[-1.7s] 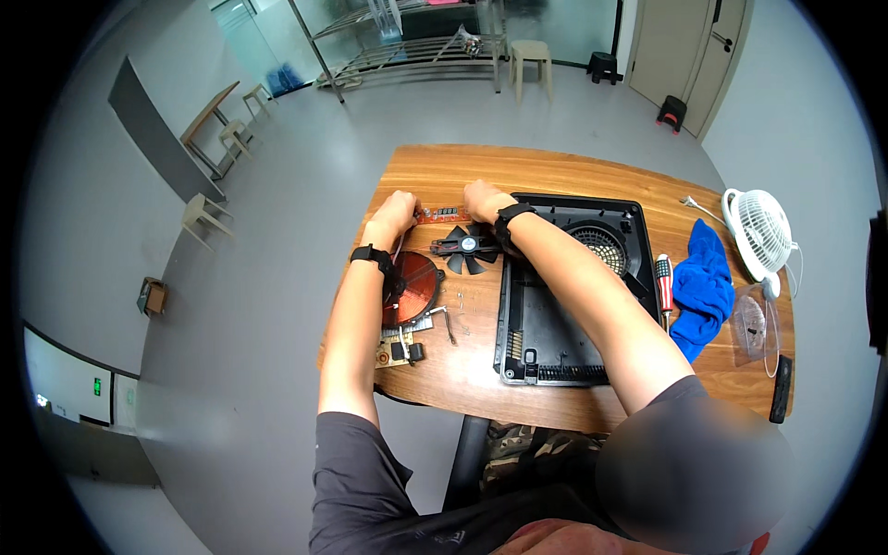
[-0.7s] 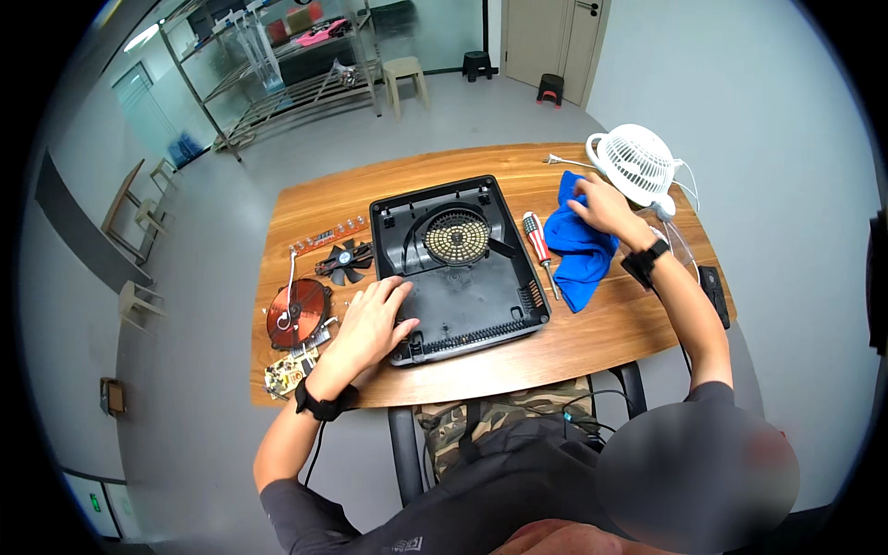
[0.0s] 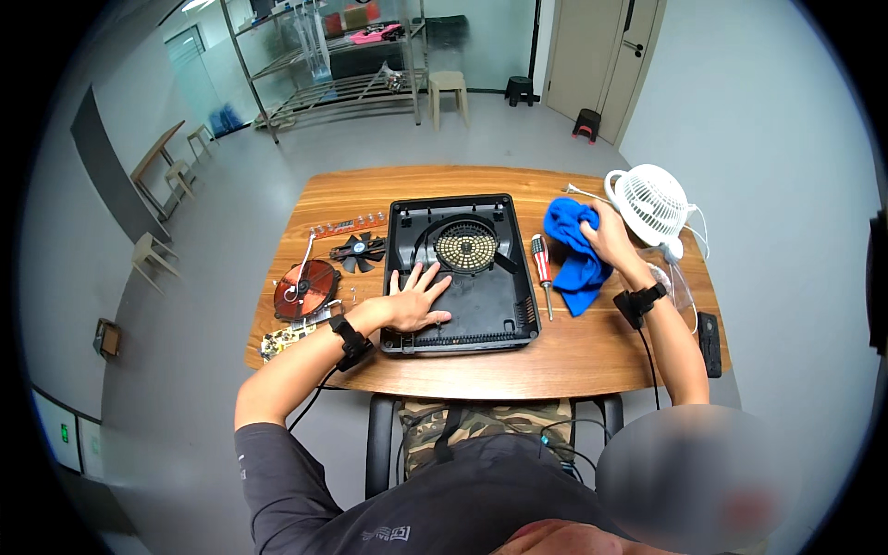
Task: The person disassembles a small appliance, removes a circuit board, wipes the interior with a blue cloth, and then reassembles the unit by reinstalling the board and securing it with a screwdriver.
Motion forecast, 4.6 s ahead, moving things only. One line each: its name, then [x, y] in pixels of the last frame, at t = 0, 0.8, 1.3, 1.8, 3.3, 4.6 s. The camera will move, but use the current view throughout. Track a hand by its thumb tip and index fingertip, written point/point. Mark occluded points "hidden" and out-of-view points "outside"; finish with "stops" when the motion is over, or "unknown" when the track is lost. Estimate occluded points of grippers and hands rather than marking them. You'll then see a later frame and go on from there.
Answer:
blue cloth: [576, 251] [486, 221] [492, 221] [491, 221] [493, 222] [500, 231]
right hand: [583, 223]/[587, 209] [484, 236]/[479, 209] [483, 229]/[476, 210] [482, 242]/[476, 214] [493, 231]/[491, 216] [511, 225]/[508, 212]

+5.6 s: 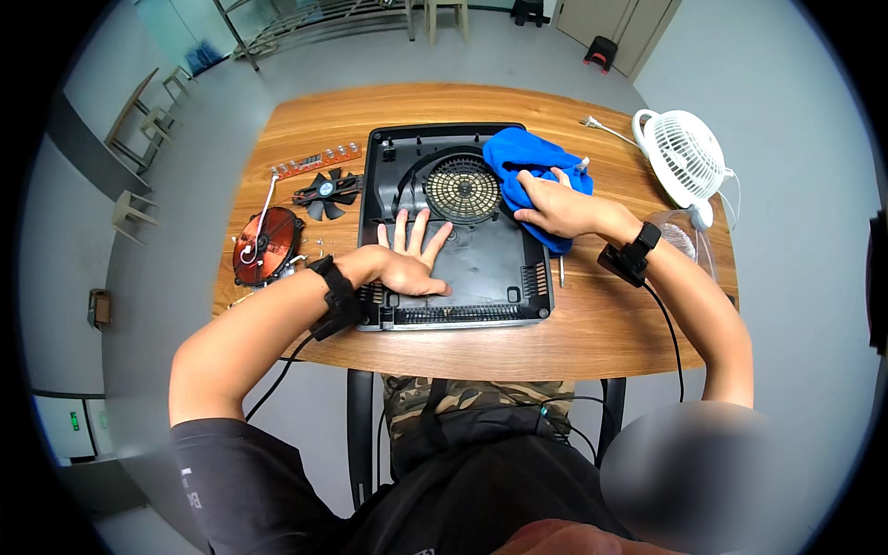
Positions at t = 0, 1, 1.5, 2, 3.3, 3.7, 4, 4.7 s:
blue cloth: [536, 176] [494, 181] [488, 181] [495, 177] [470, 167] [467, 160] [467, 159] [449, 163]
right hand: [517, 216]/[523, 195] [466, 221]/[442, 187] [460, 225]/[437, 185] [471, 208]/[456, 171] [434, 172]/[416, 133] [440, 167]/[407, 140] [440, 165]/[406, 145] [391, 172]/[378, 147]

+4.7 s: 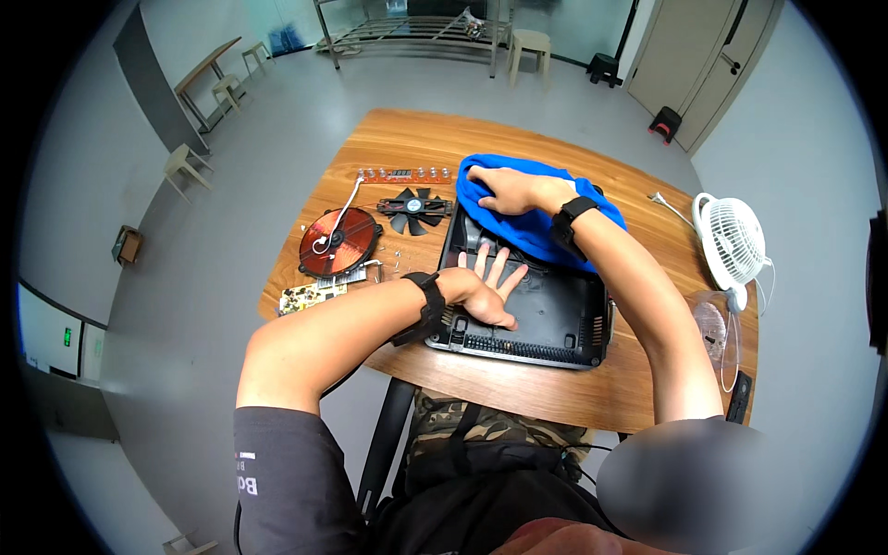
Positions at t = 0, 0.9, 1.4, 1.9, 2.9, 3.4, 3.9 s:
blue cloth: [531, 210] [528, 213] [549, 214] [558, 217] [569, 230] [545, 240] [550, 255]
left hand: [516, 329]/[518, 268] [516, 327]/[517, 267] [517, 327]/[517, 264] [481, 309]/[486, 277] [437, 271]/[421, 274] [435, 257]/[429, 268] [446, 269]/[442, 275]
right hand: [478, 205]/[469, 178] [475, 230]/[463, 217] [474, 253]/[456, 225] [460, 249]/[457, 226] [452, 214]/[464, 193] [450, 289]/[447, 275] [445, 353]/[435, 317]

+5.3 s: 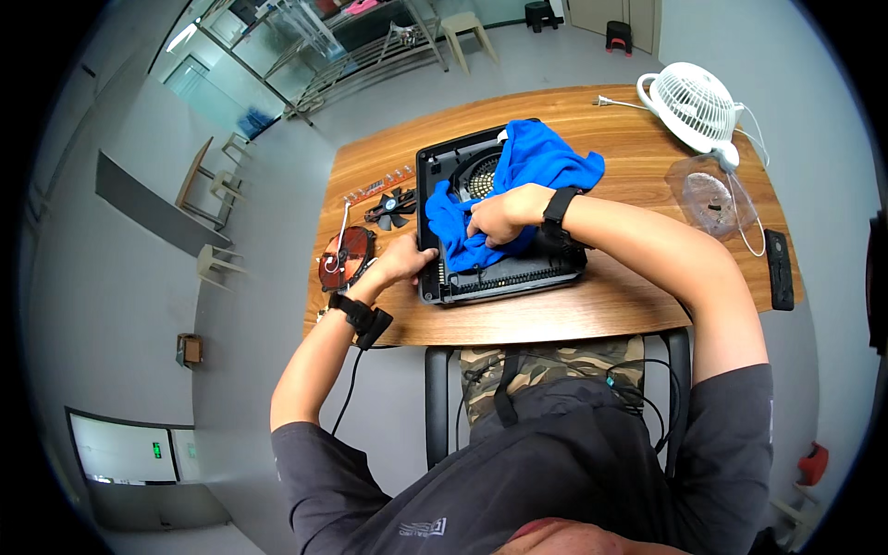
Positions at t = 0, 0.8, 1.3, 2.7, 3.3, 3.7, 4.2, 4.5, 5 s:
blue cloth: [516, 183] [513, 192] [516, 193] [536, 206] [534, 201] [531, 189] [527, 183] [530, 176] [525, 169]
left hand: [433, 250]/[426, 256] [439, 254]/[429, 258] [441, 251]/[425, 251] [449, 252]/[428, 248] stops
right hand: [486, 250]/[467, 243] [469, 280]/[466, 280] [507, 271]/[499, 261] [564, 270]/[555, 266] [567, 256]/[549, 244] [563, 223]/[541, 217] [559, 207]/[529, 188] [549, 197]/[520, 182] [548, 187]/[538, 157]

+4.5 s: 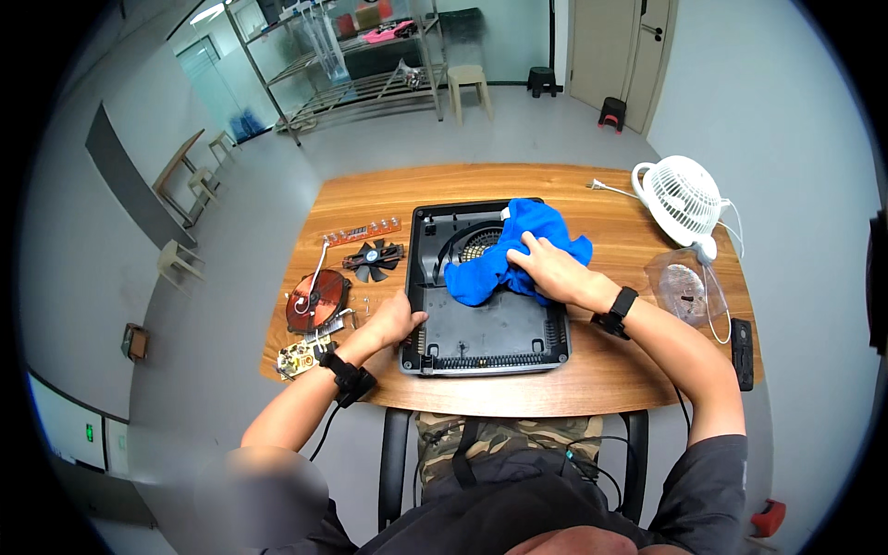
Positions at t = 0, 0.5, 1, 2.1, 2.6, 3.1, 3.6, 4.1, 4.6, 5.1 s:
blue cloth: [519, 253] [516, 245] [521, 250] [604, 229] [603, 236] [542, 204] [482, 210] [476, 255] [494, 264] [495, 216]
black plastic appliance housing: [484, 289] [484, 289] [484, 289] [484, 289] [485, 286] [460, 268] [444, 248] [453, 235] [441, 234] [444, 234]
left hand: [428, 317]/[404, 307] [427, 316]/[405, 303] [426, 316]/[404, 302] [564, 287]/[522, 252] [569, 286]/[530, 265] [489, 231]/[485, 227] [441, 195]/[450, 202] [428, 170]/[440, 180] [400, 181]/[417, 185] [400, 197]/[419, 194]
right hand: [534, 275]/[508, 257] [535, 266]/[530, 236] [536, 275]/[518, 249] [623, 216]/[637, 192] [607, 232]/[625, 207] [536, 193]/[552, 165] [484, 223]/[477, 182] [491, 287]/[465, 244] [484, 277]/[475, 243] [484, 185]/[489, 149]

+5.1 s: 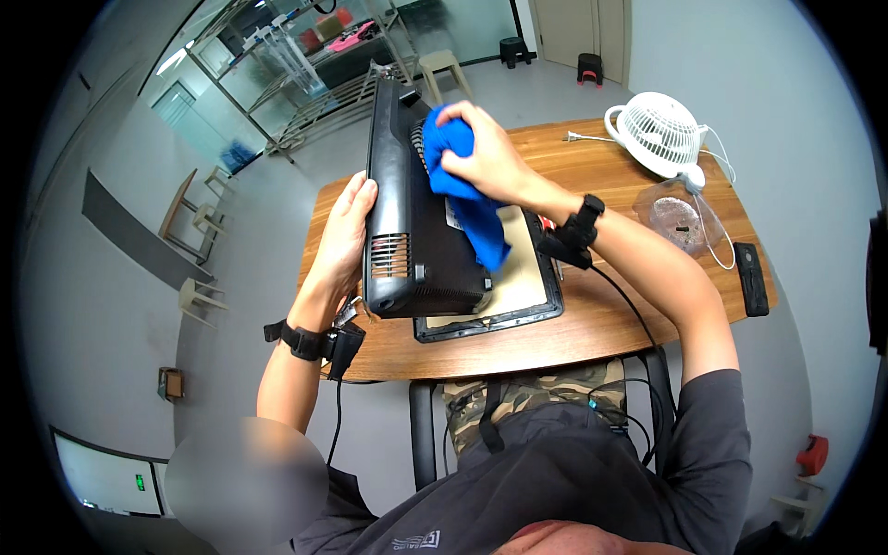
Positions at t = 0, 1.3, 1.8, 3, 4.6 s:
blue cloth: [462, 180] [492, 164] [490, 155] [470, 229] [501, 221]
black plastic appliance housing: [420, 207] [422, 211] [416, 214] [394, 234] [466, 247]
left hand: [372, 181]/[390, 176] [354, 211]/[373, 198] [345, 214]/[364, 199] [326, 222]/[343, 224] [422, 255]/[411, 246]
right hand: [446, 156]/[443, 123] [492, 152]/[497, 128] [485, 137]/[497, 119] [467, 259]/[463, 230] [501, 256]/[484, 224]

